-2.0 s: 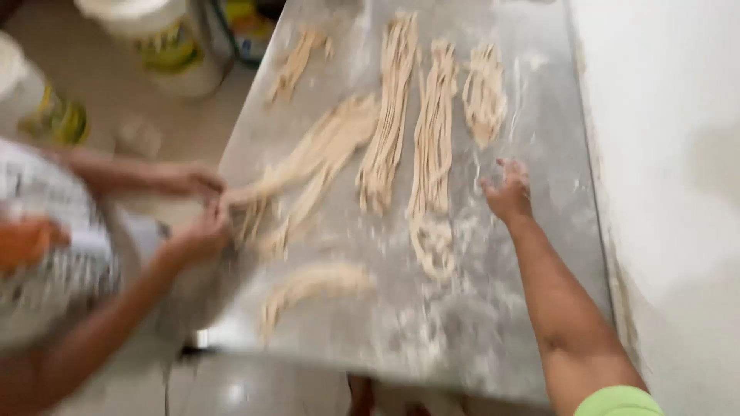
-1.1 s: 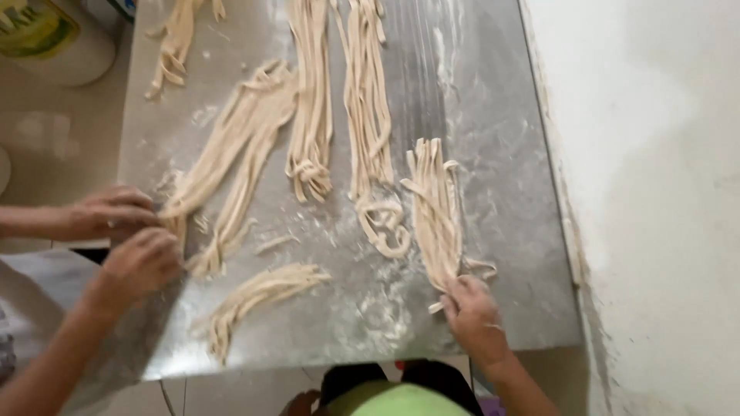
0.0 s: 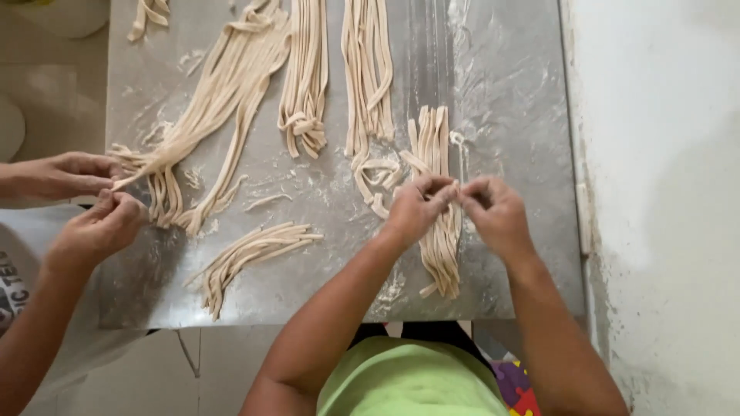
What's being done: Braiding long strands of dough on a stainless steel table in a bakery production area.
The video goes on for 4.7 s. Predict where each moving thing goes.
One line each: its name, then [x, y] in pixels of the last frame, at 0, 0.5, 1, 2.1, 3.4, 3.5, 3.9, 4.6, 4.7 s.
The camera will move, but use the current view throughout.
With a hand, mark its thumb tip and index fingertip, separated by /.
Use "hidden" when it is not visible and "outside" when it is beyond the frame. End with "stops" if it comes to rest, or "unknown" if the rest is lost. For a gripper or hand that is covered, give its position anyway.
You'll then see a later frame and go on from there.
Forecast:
single dough strand with a looped end: hidden hidden [449, 229] [602, 148] [537, 221] stops
left hand: [456, 192]/[451, 182] [449, 249]/[460, 238] [458, 285]/[455, 277] [584, 158]/[571, 160] [439, 279]/[441, 267] [454, 285]/[453, 274] [457, 285]/[455, 276] [453, 285]/[448, 274] [457, 291]/[451, 275]
right hand: [457, 194]/[462, 190] [466, 244]/[467, 235] [466, 270]/[465, 269] [597, 164]/[614, 134] [468, 259]/[467, 257] [472, 258]/[471, 252] [462, 273]/[467, 248] [460, 262]/[464, 243] [461, 270]/[467, 248]

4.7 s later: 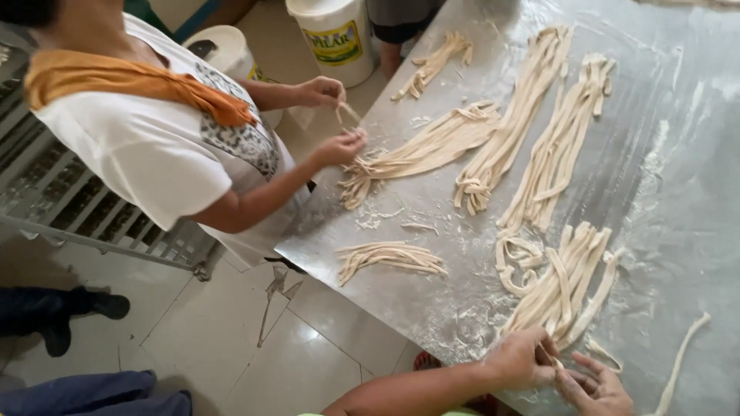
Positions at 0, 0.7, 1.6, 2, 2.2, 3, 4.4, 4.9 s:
left hand: [553, 376]/[552, 359] [598, 352]/[599, 349] [526, 357]/[524, 361] [549, 377]/[545, 367] [552, 372]/[545, 366] [568, 371]/[562, 364] [505, 347]/[496, 344] [515, 339]/[515, 338]
right hand: [561, 372]/[576, 359] [679, 412]/[685, 405] outside/[589, 397] [558, 371]/[547, 369] [556, 365]/[550, 363] [570, 374]/[601, 359] [515, 346]/[521, 341] [528, 345]/[530, 346]

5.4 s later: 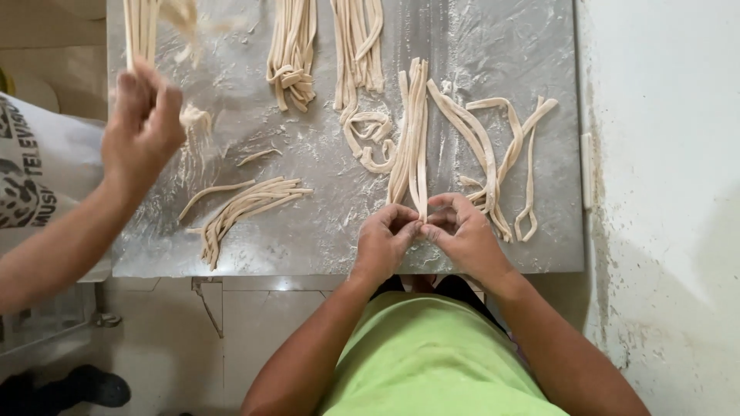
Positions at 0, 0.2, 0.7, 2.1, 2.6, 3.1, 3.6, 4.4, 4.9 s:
bundle of dough strands: [416, 144] [446, 142] [466, 146] [449, 152] [461, 149] [484, 153] [487, 149] [487, 144] [485, 159]
left hand: [426, 224]/[421, 218] [447, 197]/[441, 191] [463, 216]/[458, 210] [426, 239]/[418, 231] [417, 154]/[406, 139] [467, 208]/[464, 202] [446, 146]/[435, 143] outside [425, 224]/[426, 226]
right hand: [423, 229]/[432, 201] [491, 202]/[504, 176] [497, 236]/[501, 224] [426, 235]/[437, 218] [484, 156]/[500, 119] [527, 214]/[531, 204] [450, 238]/[464, 192] [448, 243]/[465, 193] [433, 232]/[431, 226]

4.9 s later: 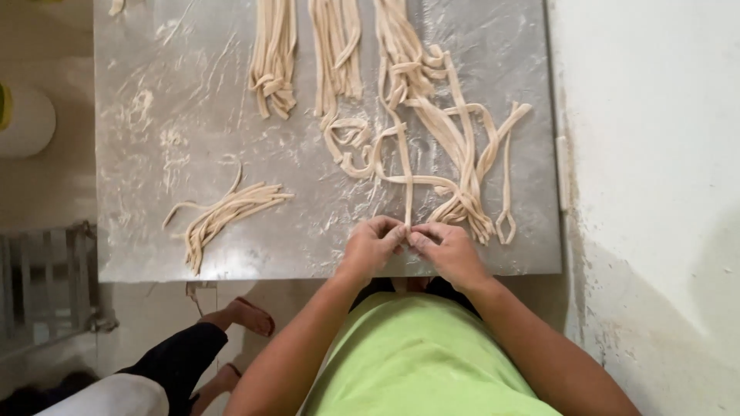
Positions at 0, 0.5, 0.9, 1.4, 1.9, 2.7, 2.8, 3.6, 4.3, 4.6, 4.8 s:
bundle of dough strands: [460, 162] [456, 162] [461, 162] [458, 162] [449, 171] [401, 136] [381, 137] [288, 109] [360, 196] [362, 212] [359, 214]
left hand: [405, 227]/[406, 228] [429, 198]/[426, 198] [445, 224]/[434, 220] [440, 216]/[437, 210] [445, 232]/[447, 243] [222, 149]/[244, 161] [188, 143]/[210, 150] [28, 158]/[16, 175] [339, 235]/[352, 253] [358, 248]/[378, 259] [348, 243]/[371, 264]
right hand: [411, 234]/[410, 228] [472, 191]/[473, 188] [487, 229]/[488, 225] [473, 224]/[479, 222] [456, 230]/[444, 230] [574, 112]/[561, 112] [548, 91]/[535, 95] [584, 24]/[589, 31] [363, 227]/[374, 242] [363, 271]/[372, 272] [361, 294]/[370, 269]

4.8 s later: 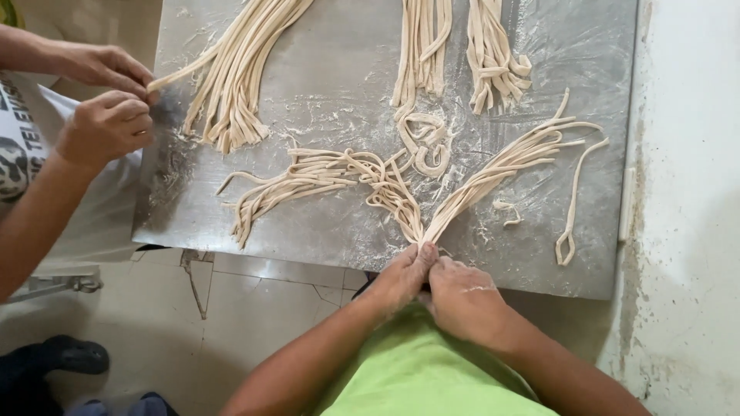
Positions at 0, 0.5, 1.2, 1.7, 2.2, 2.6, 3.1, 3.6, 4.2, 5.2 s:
bundle of dough strands: [428, 210] [523, 171] [417, 238] [297, 407] outside outside outside outside outside hidden
left hand: [433, 239]/[443, 263] [553, 184]/[526, 221] [315, 282]/[319, 300] [284, 401]/[305, 389] outside outside outside outside outside unknown
right hand: [423, 291]/[432, 268] [443, 203]/[412, 172] [518, 181]/[530, 190] unknown

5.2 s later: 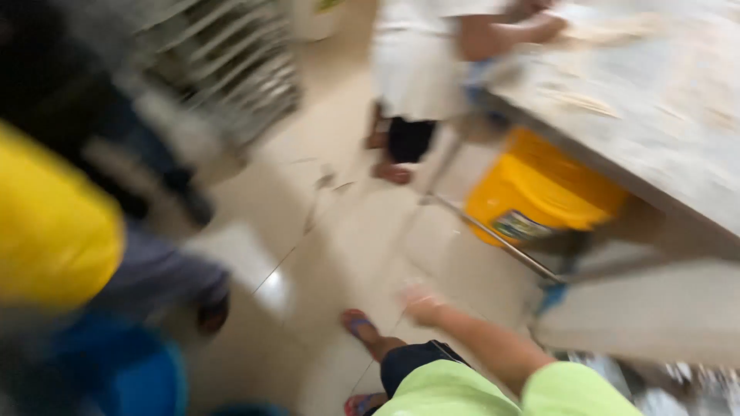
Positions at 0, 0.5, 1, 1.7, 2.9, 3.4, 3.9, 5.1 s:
single dough strand with a looped end: outside outside outside outside [402, 258] outside hidden hidden
right hand: [391, 308]/[390, 302] [696, 240]/[706, 231] [734, 204]/outside outside [432, 196]/[427, 193] unknown

